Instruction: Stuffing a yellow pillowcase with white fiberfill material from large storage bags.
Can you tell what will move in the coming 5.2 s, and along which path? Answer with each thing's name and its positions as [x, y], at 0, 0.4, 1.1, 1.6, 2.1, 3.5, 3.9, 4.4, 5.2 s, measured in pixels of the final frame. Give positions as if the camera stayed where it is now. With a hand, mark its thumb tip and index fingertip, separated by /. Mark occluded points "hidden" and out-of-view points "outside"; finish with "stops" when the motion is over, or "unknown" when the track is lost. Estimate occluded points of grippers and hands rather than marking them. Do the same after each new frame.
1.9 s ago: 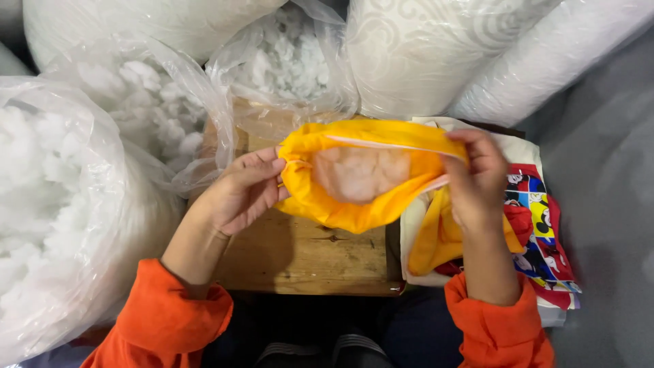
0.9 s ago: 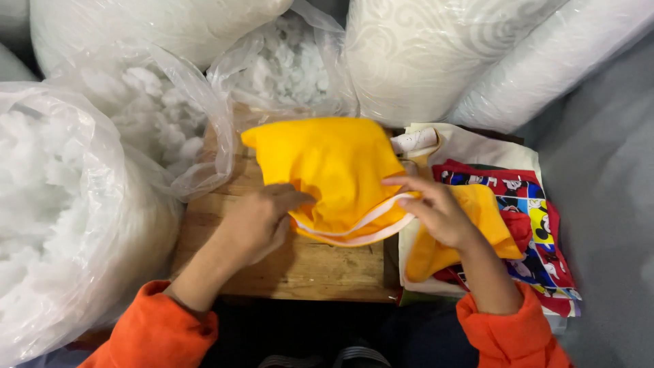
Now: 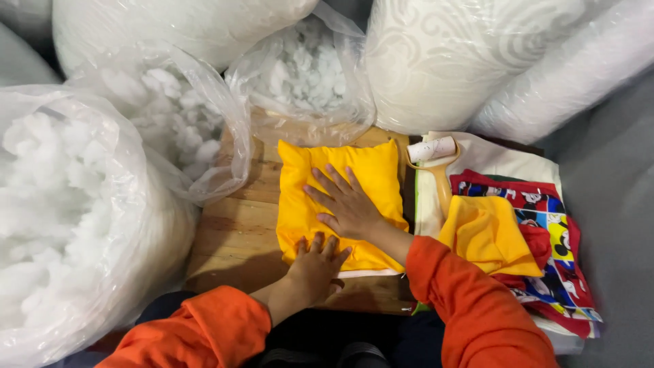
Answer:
yellow zippered pillowcase: [341, 206] [335, 205] [332, 208] [333, 206] [333, 206] [321, 206] [322, 219] [324, 217] [313, 187]
left hand: [343, 287]/[350, 248] [335, 294]/[349, 249] [325, 258]/[337, 245] [330, 261]/[342, 243] [325, 267]/[340, 248] [324, 271]/[334, 253] [325, 272]/[327, 269] [336, 210]/[330, 169] [354, 238]/[346, 202]
right hand: [317, 216]/[303, 187] [283, 203]/[272, 177] [345, 184]/[350, 148] [312, 191]/[308, 164] [273, 193]/[261, 165] [289, 204]/[279, 178] [284, 201]/[271, 177] [342, 189]/[335, 160] [314, 176]/[321, 121]

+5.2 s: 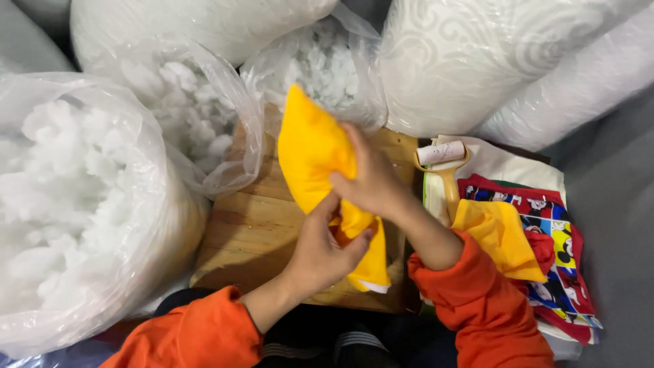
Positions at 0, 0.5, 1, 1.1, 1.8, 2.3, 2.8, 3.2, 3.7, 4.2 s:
yellow zippered pillowcase: [329, 184] [334, 204] [340, 213] [341, 215] [341, 210] [340, 214] [339, 210] [337, 213] [339, 209] [337, 205]
left hand: [368, 236]/[361, 200] [389, 262]/[394, 253] [343, 183]/[339, 155] [350, 186]/[348, 157] [336, 168]/[316, 135] [351, 185]/[356, 154] [328, 183]/[320, 152] [330, 192]/[318, 160] [346, 195]/[343, 155] [328, 291]/[332, 254]
right hand: [331, 173]/[339, 120] [410, 186]/[431, 154] [358, 179]/[361, 156] [356, 180]/[356, 151] [362, 163]/[363, 138] [354, 178]/[357, 143] [347, 197]/[344, 165] [346, 198]/[348, 169] [354, 184]/[353, 152] [374, 264]/[375, 246]

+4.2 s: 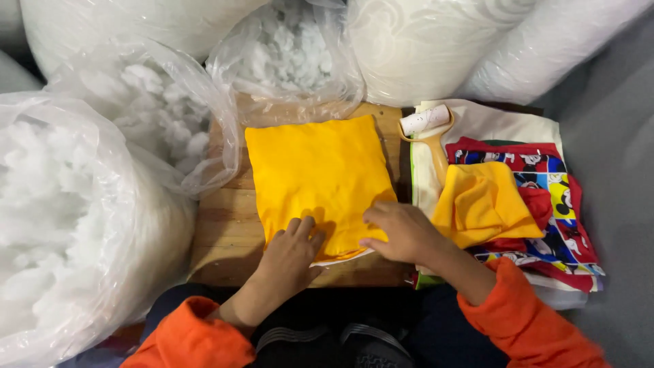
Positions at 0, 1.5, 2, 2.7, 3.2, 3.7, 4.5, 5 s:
yellow zippered pillowcase: [321, 188] [348, 185] [356, 178] [371, 185] [348, 186] [342, 186] [357, 187] [357, 199]
left hand: [322, 274]/[322, 237] [293, 176]/[307, 185] [296, 153]/[330, 156] [316, 175]/[331, 159] [274, 172]/[269, 148] [271, 164]/[281, 151] [306, 169]/[314, 150] [320, 189]/[344, 179]
right hand: [364, 242]/[364, 224] [418, 163]/[405, 151] [426, 149]/[420, 141] [443, 141]/[419, 139] [420, 165]/[412, 145] [388, 197]/[369, 188] [365, 188]/[358, 166] [351, 210]/[350, 207]

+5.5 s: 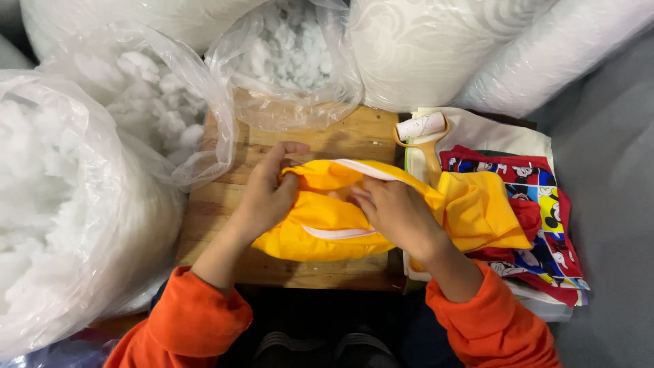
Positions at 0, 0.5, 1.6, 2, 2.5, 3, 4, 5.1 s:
yellow zippered pillowcase: [339, 209] [342, 204] [332, 185] [341, 185] [342, 225] [333, 178] [316, 187] [326, 182]
left hand: [288, 178]/[307, 149] [282, 167]/[283, 158] [324, 205]/[294, 142] [310, 200]/[306, 195] [329, 203]/[331, 205] [299, 203]/[300, 201] [296, 204]/[289, 174] [298, 200]/[307, 175]
right hand: [356, 199]/[364, 194] [384, 181]/[387, 192] [387, 208]/[384, 213] [417, 171]/[438, 203] [367, 274]/[362, 204] [363, 215]/[346, 190] [329, 200]/[321, 178] [361, 192]/[357, 190]

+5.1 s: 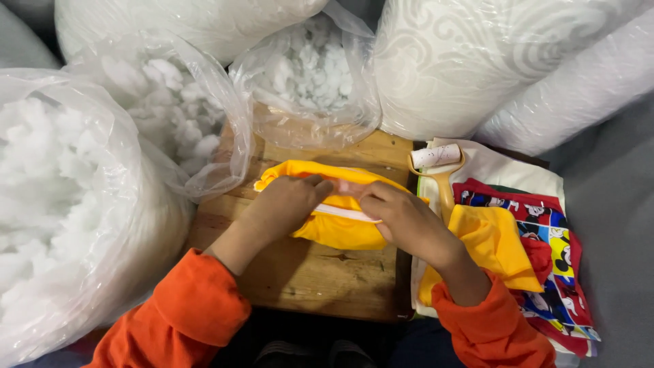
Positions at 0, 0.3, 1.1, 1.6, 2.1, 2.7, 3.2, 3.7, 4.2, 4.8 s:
yellow zippered pillowcase: [339, 202] [335, 192] [330, 213] [321, 196] [324, 216] [320, 154] [312, 168] [327, 171] [323, 181] [326, 153]
left hand: [308, 217]/[320, 194] [311, 195]/[331, 173] [314, 255]/[300, 212] [315, 227]/[311, 172] [306, 278]/[335, 199] [326, 190]/[327, 190] [327, 182]/[324, 183] [310, 197]/[312, 173] [302, 183]/[305, 181] [336, 194]/[323, 167]
right hand: [375, 217]/[372, 214] [373, 192]/[371, 207] [341, 258]/[343, 208] [347, 226]/[347, 185] [350, 214]/[348, 183] [367, 163]/[350, 139] [339, 202]/[334, 173] [355, 201]/[356, 199] [356, 188]/[340, 172] [348, 175]/[345, 156]

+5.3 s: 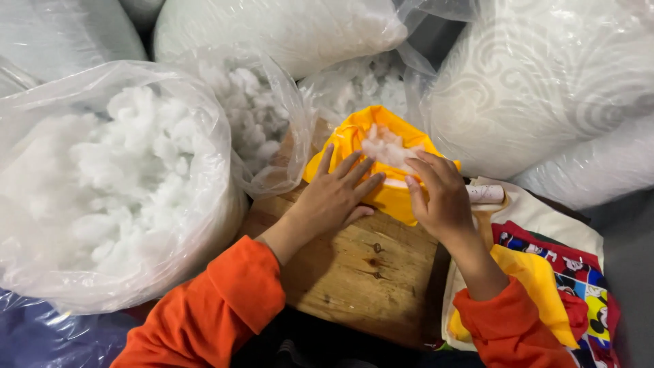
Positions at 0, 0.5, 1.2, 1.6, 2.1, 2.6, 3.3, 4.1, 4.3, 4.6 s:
yellow zippered pillowcase: [380, 164] [379, 161] [389, 162] [389, 162] [389, 162] [389, 162] [369, 205] [395, 206] [398, 199] [397, 197]
handful of white fiberfill: hidden hidden [167, 191] [179, 193] [170, 115] [440, 98] [374, 191] [395, 235] [391, 223] [396, 225]
left hand: [374, 214]/[379, 178] [366, 212]/[373, 177] [191, 229]/[150, 152] [183, 208]/[173, 182] [162, 129]/[161, 108] [426, 109]/[446, 85] [383, 211]/[363, 186] [376, 230]/[399, 209] [394, 216]/[378, 155] [376, 235]/[371, 177]
right hand: [407, 178]/[406, 160] [397, 179]/[406, 149] [187, 218]/[142, 139] [196, 197]/[176, 184] [176, 136]/[171, 115] [441, 110]/[447, 94] [389, 197]/[380, 182] [397, 234]/[402, 215] [411, 217]/[416, 193] [407, 207]/[414, 186]

